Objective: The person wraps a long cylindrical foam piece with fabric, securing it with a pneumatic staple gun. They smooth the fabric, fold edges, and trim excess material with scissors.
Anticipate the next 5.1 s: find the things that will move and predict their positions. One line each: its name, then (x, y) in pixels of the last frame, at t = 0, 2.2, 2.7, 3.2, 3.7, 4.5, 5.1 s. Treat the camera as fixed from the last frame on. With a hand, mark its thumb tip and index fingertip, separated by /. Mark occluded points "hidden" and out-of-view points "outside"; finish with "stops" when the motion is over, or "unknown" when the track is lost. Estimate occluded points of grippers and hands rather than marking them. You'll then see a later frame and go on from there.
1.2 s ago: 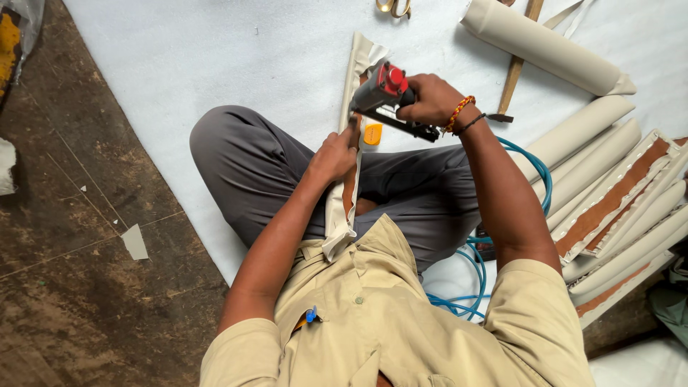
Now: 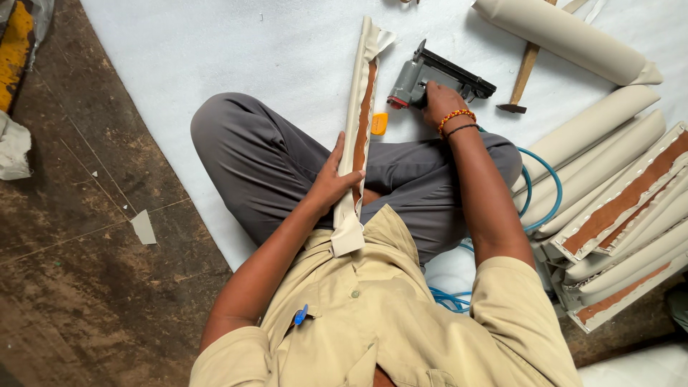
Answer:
cream fabric-wrapped padded strip with brown backing: (358, 134) (172, 71) (315, 105) (356, 112) (360, 128) (350, 137) (354, 130)
black and yellow screwdriver: hidden outside outside outside outside (392, 186) (397, 180)
left hand: (361, 175)/(340, 131) (179, 107)/(183, 97) (305, 132)/(300, 119) (351, 130)/(351, 123) (357, 133)/(355, 130) (349, 141)/(343, 118) (351, 137)/(341, 123)
right hand: (424, 111)/(432, 93) (434, 269)/(474, 263) (371, 190)/(349, 159) outside outside (394, 197)/(398, 176) (401, 190)/(402, 166)

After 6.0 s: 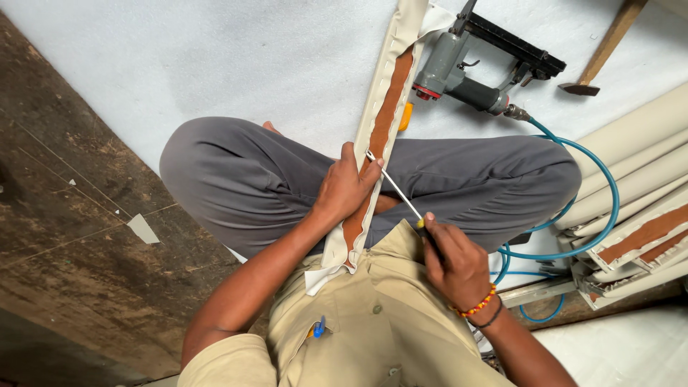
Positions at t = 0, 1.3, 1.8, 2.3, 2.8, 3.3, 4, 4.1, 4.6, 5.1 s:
cream fabric-wrapped padded strip with brown backing: (376, 140) (376, 139) (376, 142) (375, 141) (374, 141) (371, 140) (376, 157) (378, 158) (375, 159) (373, 137)
black and yellow screwdriver: (420, 221) (410, 221) (408, 220) (406, 215) (402, 211) (395, 206) (384, 75) (361, 19) (317, 0) (317, 0)
left hand: (380, 161)/(357, 160) (386, 161)/(358, 152) (386, 158)/(356, 146) (385, 157)/(355, 144) (380, 154)/(356, 144) (360, 139)/(353, 137) (357, 182)/(358, 147) (360, 208)/(355, 159) (358, 250)/(343, 193) (377, 212)/(348, 164)
right hand: (428, 240)/(425, 214) (411, 241)/(419, 223) (408, 234)/(415, 218) (407, 231)/(414, 212) (416, 218)/(399, 215) (407, 214)/(394, 217) (388, 100)/(397, 76) (365, 44)/(372, 16) (422, 52)/(425, 35) (387, 115)/(378, 111)

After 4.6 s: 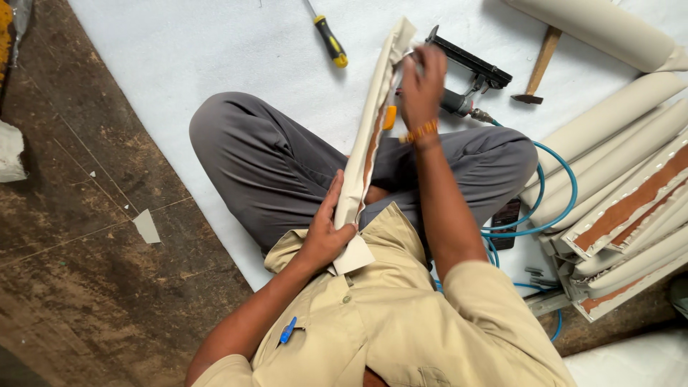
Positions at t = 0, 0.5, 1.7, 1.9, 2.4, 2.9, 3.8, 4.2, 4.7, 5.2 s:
cream fabric-wrapped padded strip with brown backing: (368, 140) (366, 132) (368, 138) (364, 137) (368, 136) (368, 130) (364, 129) (367, 127) (371, 116) (373, 117)
grey and red pneumatic staple gun: (457, 77) (457, 77) (457, 77) (457, 77) (457, 77) (457, 77) (457, 77) (451, 68) (442, 73) (408, 104)
left hand: (353, 226)/(340, 173) (370, 194)/(344, 152) (373, 187)/(349, 138) (369, 185)/(346, 136) (377, 187)/(346, 140) (377, 162)/(351, 115) (369, 155)/(367, 117) (373, 155)/(370, 118) (375, 141)/(374, 103) (373, 141)/(374, 121)
right hand: (403, 60)/(404, 48) (377, 118)/(369, 117) (376, 128)/(383, 117) (384, 121)/(388, 110) (382, 118)/(376, 128) (380, 106)/(381, 102) (403, 101)/(412, 91) (436, 102)/(448, 83) (461, 94)/(463, 70) (435, 121)/(437, 107)

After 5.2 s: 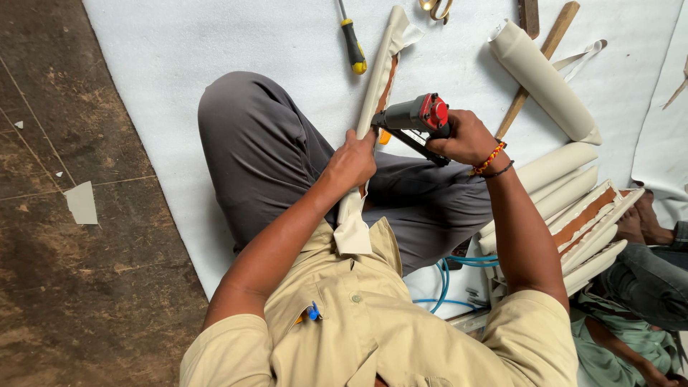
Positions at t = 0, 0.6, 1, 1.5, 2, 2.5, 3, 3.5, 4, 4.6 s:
cream fabric-wrapped padded strip with brown backing: (371, 129) (372, 127) (369, 130) (363, 135) (368, 138) (360, 140) (359, 142) (381, 141) (530, 169) (428, 149)
grey and red pneumatic staple gun: (415, 125) (462, 83) (452, 106) (454, 117) stops
left hand: (368, 152)/(370, 133) (374, 151)/(376, 114) (369, 184)/(344, 131) (364, 219)/(337, 163) (357, 221)/(341, 172) (346, 219)/(334, 170) (348, 221)/(334, 167) (376, 221)/(362, 171) (416, 235)/(435, 219) (474, 89)/(450, 115)
right hand: (433, 145)/(435, 133) (464, 112)/(479, 85) (437, 131)/(449, 111) (370, 139)/(354, 140) (379, 175)/(364, 181) (364, 171)/(352, 182) (362, 174)/(352, 184) (387, 176)/(388, 154) (492, 185)/(489, 151) (457, 126)/(437, 113)

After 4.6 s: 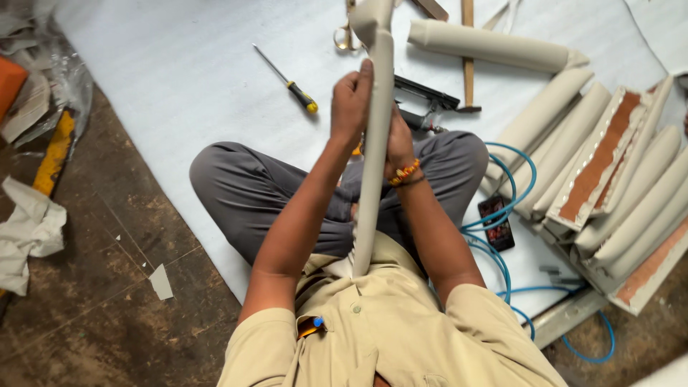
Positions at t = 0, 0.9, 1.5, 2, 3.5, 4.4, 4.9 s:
cream fabric-wrapped padded strip with brown backing: (377, 129) (444, 186) (449, 182) (449, 187) (454, 212) (450, 204) (456, 200)
grey and red pneumatic staple gun: (421, 106) (421, 106) (421, 106) (421, 106) (421, 106) (509, 117) (595, 128)
left hand: (368, 63)/(374, 93) (471, 134)/(460, 154) (471, 129)/(462, 150) (468, 131)/(460, 153) (496, 151)/(490, 157) (492, 152)/(491, 154) (495, 143)/(483, 154)
right hand: (394, 102)/(374, 101) (456, 174)/(496, 155) (465, 166)/(490, 142) (469, 159)/(495, 126) (439, 92)/(445, 90) unknown

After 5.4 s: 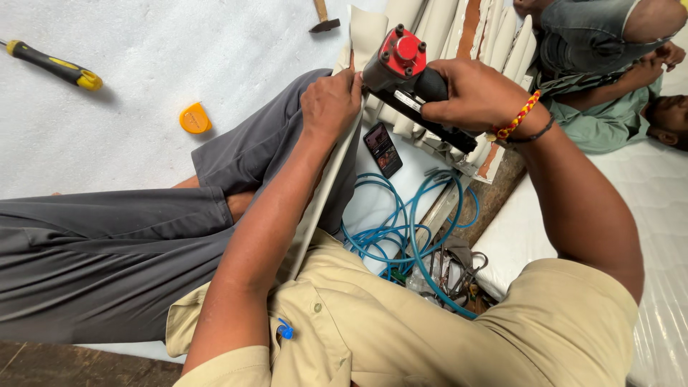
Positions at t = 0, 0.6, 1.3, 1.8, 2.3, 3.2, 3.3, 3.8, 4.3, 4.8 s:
cream fabric-wrapped padded strip with brown backing: (342, 151) (341, 147) (286, 135) (285, 121) (255, 117) (245, 107) (241, 105) (237, 108) (230, 106) (230, 107)
grey and red pneumatic staple gun: (412, 86) (450, 107) (368, 16) (358, 14) (355, 22) stops
left hand: (360, 74)/(353, 80) (361, 69)/(354, 77) (284, 62)/(281, 89) (283, 59)/(280, 76) (240, 80)/(244, 94) (223, 78)/(239, 95) (218, 77)/(236, 96) (208, 75)/(227, 92) (196, 77)/(219, 100) (196, 74)/(217, 96)
right hand: (429, 112)/(426, 92) (448, 137)/(456, 90) (354, 45)/(365, 16) (341, 40)/(358, 9) (249, 158)/(270, 58) outside outside (214, 13)/outside (211, 106)/(228, 35) (212, 115)/(222, 48)

